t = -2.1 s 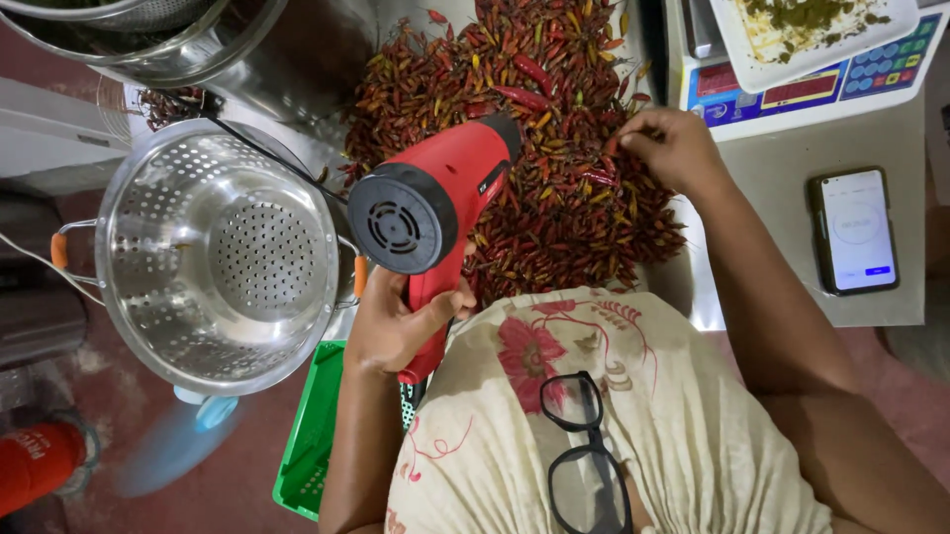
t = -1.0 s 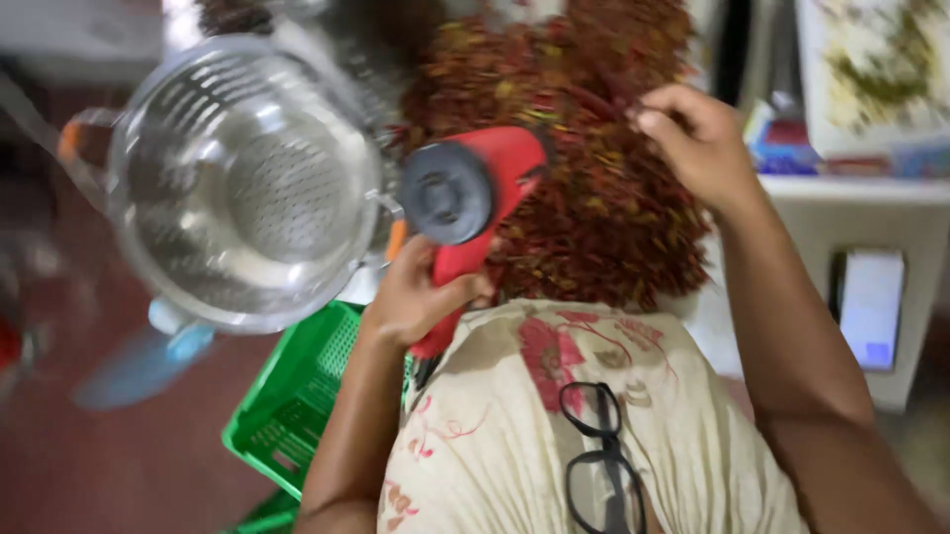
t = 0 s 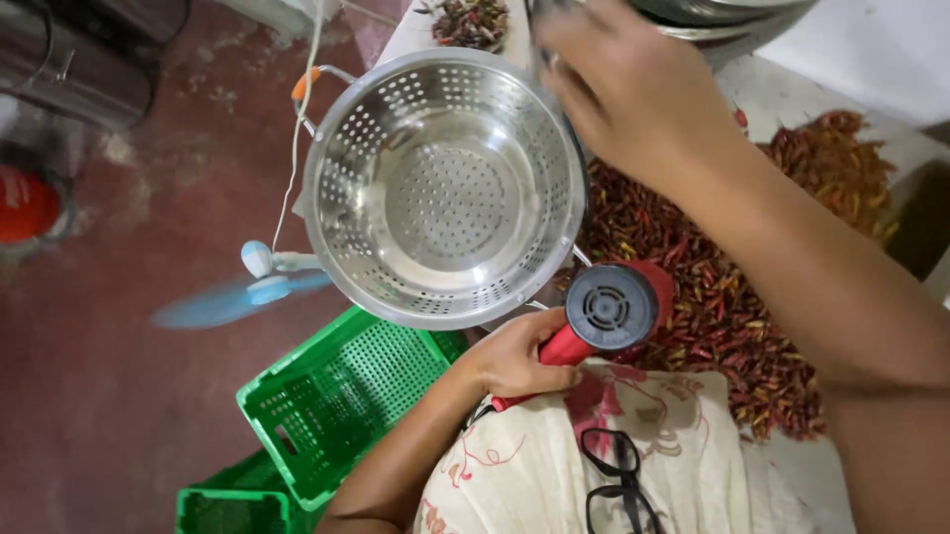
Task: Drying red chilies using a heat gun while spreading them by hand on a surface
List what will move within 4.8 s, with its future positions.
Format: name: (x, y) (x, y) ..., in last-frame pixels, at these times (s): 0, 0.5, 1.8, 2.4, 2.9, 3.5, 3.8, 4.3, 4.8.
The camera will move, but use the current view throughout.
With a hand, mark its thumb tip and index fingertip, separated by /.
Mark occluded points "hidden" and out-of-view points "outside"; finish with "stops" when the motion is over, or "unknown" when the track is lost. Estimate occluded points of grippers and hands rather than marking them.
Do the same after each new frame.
red and black heat gun: (604, 317) (674, 286) (703, 286) (693, 305) (694, 303) (723, 306) (723, 307) (732, 309) (705, 304)
small bunch of dark chilies: hidden hidden hidden hidden hidden (762, 323) (794, 343) (826, 388) (862, 361)
left hand: (577, 379)/(590, 347) (651, 362)/(659, 344) (672, 369)/(673, 334) (659, 385)/(655, 371) (661, 382)/(668, 365) (685, 392)/(698, 373) (687, 396)/(703, 368) (695, 393)/(705, 373) (675, 386)/(672, 367)
right hand: (560, 77)/(546, 43) (934, 427)/(932, 414) (891, 388)/(902, 373) (749, 325)/(772, 306) (740, 322)/(765, 310) (765, 336)/(764, 327) (795, 350)/(792, 346) (817, 394)/(827, 360) (844, 339)/(841, 337)

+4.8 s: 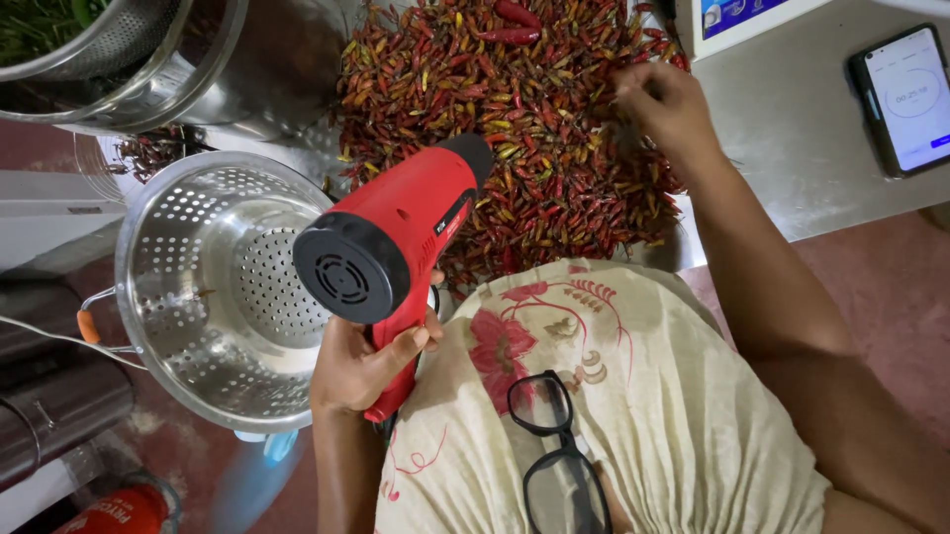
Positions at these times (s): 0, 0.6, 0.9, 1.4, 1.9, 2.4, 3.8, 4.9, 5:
red and black heat gun: (396, 237) (399, 244) (413, 237) (414, 234) (427, 230) (425, 216) (444, 199) (467, 197) (469, 195)
left hand: (425, 327)/(433, 301) (424, 337)/(427, 290) (439, 333)/(444, 295) (441, 327)/(445, 291) (450, 325)/(463, 280) (453, 320)/(461, 271) (466, 296)/(472, 255) (488, 298)/(502, 269) (488, 297)/(503, 261)
right hand: (622, 86)/(622, 85) (623, 95)/(616, 72) (612, 95)/(609, 81) (686, 114)/(679, 103) (656, 227)/(683, 147) (577, 131)/(573, 90) (755, 117)/(719, 130) (642, 227)/(641, 208) (641, 224)/(640, 213)

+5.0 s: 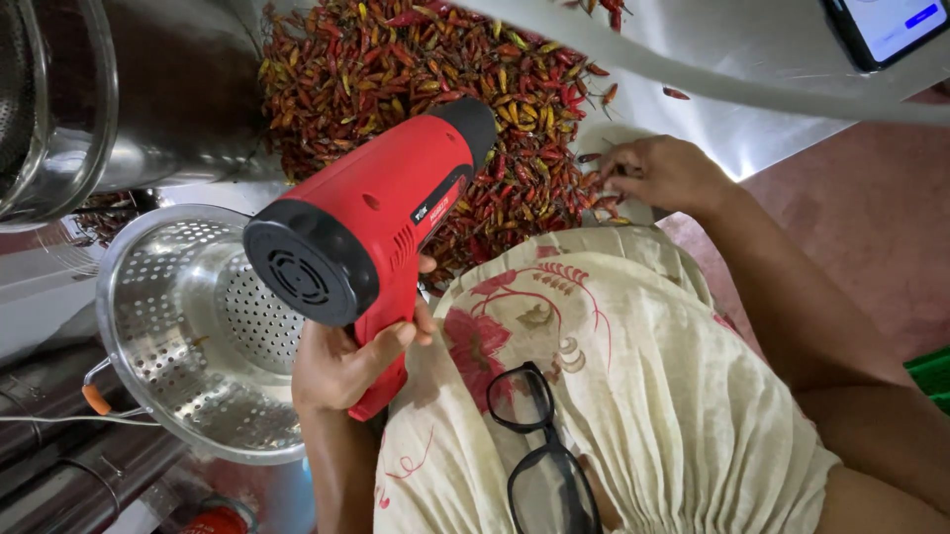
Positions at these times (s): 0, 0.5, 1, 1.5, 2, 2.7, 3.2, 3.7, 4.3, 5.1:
red and black heat gun: (373, 221) (371, 223) (347, 235) (332, 262) (338, 247) (341, 242) (329, 249) (333, 252) (305, 288) (302, 305)
small bunch of dark chilies: hidden hidden (642, 106) hidden hidden (613, 92) (622, 114) hidden hidden (480, 95)
left hand: (418, 322)/(426, 280) (418, 328)/(430, 293) (399, 327)/(402, 278) (395, 350)/(390, 299) (397, 339)/(396, 287) (396, 336)/(398, 286) (386, 337)/(386, 284) (389, 343)/(388, 294) (356, 372)/(376, 352) (365, 375)/(353, 339)
right hand: (602, 184)/(600, 172) (625, 138)/(627, 134) (632, 83)/(628, 82) (553, 10)/outside (560, 46)/(550, 56) (598, 70)/(581, 76) (602, 79)/(596, 92) outside outside (460, 77)/(447, 91)

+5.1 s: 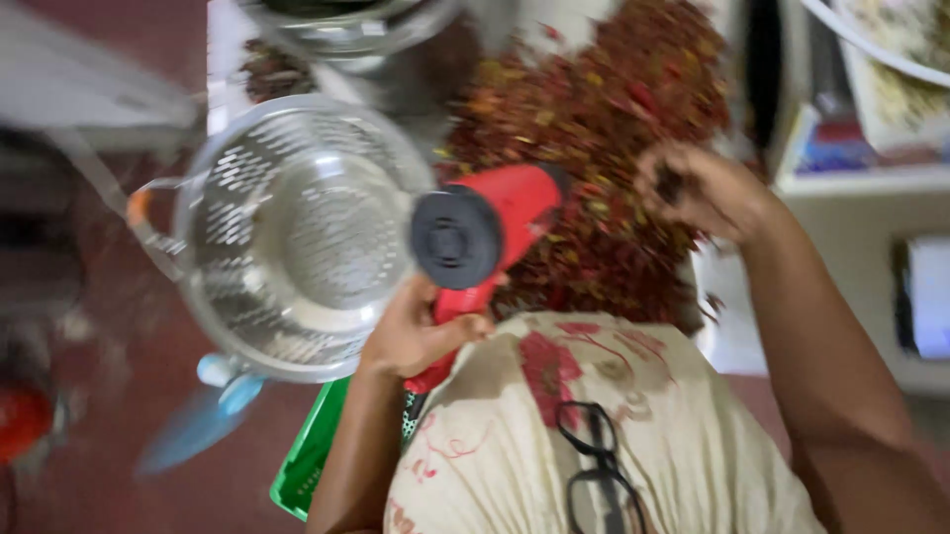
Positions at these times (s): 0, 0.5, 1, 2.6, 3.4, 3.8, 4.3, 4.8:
red and black heat gun: (475, 240) (461, 283) (457, 291) (446, 237) (450, 231) (456, 223) (465, 234) (468, 234)
small bunch of dark chilies: (668, 184) (333, 128) hidden hidden hidden hidden hidden hidden
left hand: (489, 326)/(491, 292) (461, 355)/(472, 311) (452, 357)/(468, 319) (448, 324)/(462, 294) (459, 321)/(472, 286) (465, 310)/(478, 278) (467, 329)/(479, 286) (474, 323)/(483, 291)
right hand: (666, 163)/(643, 166) (342, 155)/(343, 165) unknown

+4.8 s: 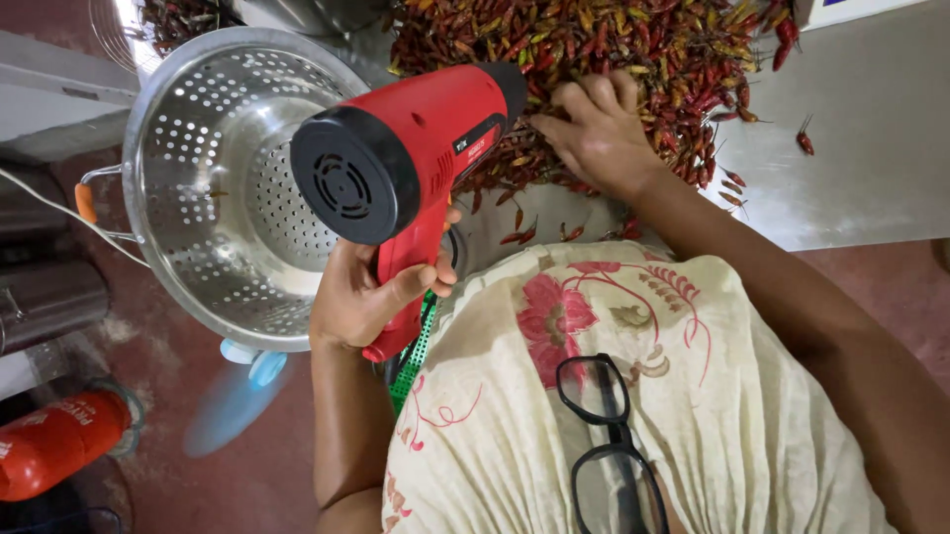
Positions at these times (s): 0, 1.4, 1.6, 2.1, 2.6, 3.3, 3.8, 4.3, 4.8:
red and black heat gun: (411, 163) (449, 141) (468, 147) (543, 125) (564, 109) (522, 111) (510, 104) (535, 113) (528, 155)
pile of red chilies: (576, 56) (612, 58) (612, 58) (612, 58) (618, 57) (648, 47) (648, 49) (615, 37) hidden
shriveled black chili: hidden (774, 128) hidden hidden hidden (895, 154) (899, 146) stops
left hand: (436, 269)/(448, 229) (463, 249)/(475, 210) (472, 255)/(485, 222) (525, 225)/(541, 201) (537, 211)/(559, 183) (512, 220)/(528, 206) (506, 220)/(517, 182) (534, 230)/(543, 192) (516, 270)/(529, 229)
right hand: (552, 126)/(537, 118) (780, 102)/(778, 112) (737, 109)/(733, 114) (674, 167)/(672, 159) (644, 196)/(640, 184) (878, 139)/(873, 141) (731, 212)/(783, 144) (617, 150)/(642, 106) unknown

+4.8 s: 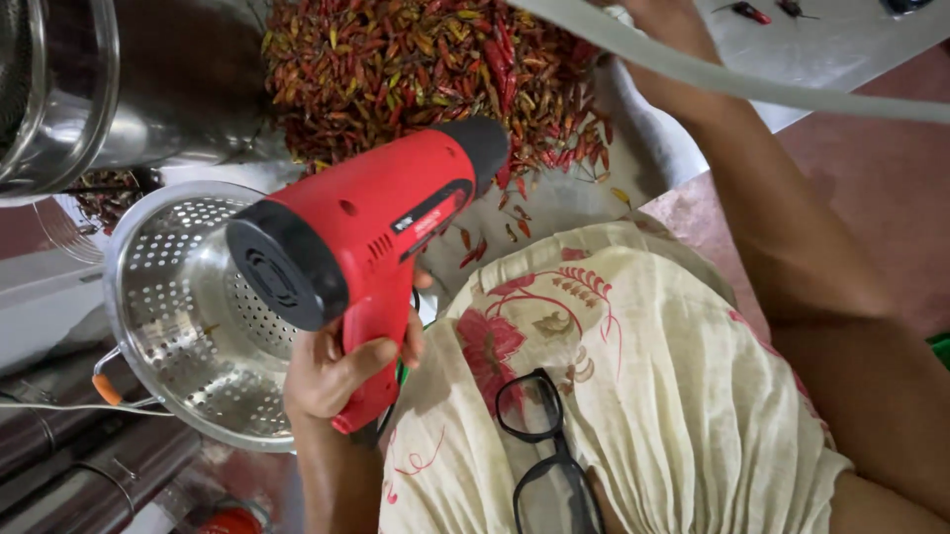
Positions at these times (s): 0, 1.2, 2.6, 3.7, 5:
red and black heat gun: (368, 231) (255, 272) (300, 286) (336, 262) (385, 252)
pile of red chilies: hidden (384, 131) (400, 113) (392, 106) (434, 74)
left hand: (394, 341)/(410, 288) (313, 363)/(328, 305) (347, 372)/(356, 323) (361, 356)/(390, 305) (444, 341)/(442, 295)

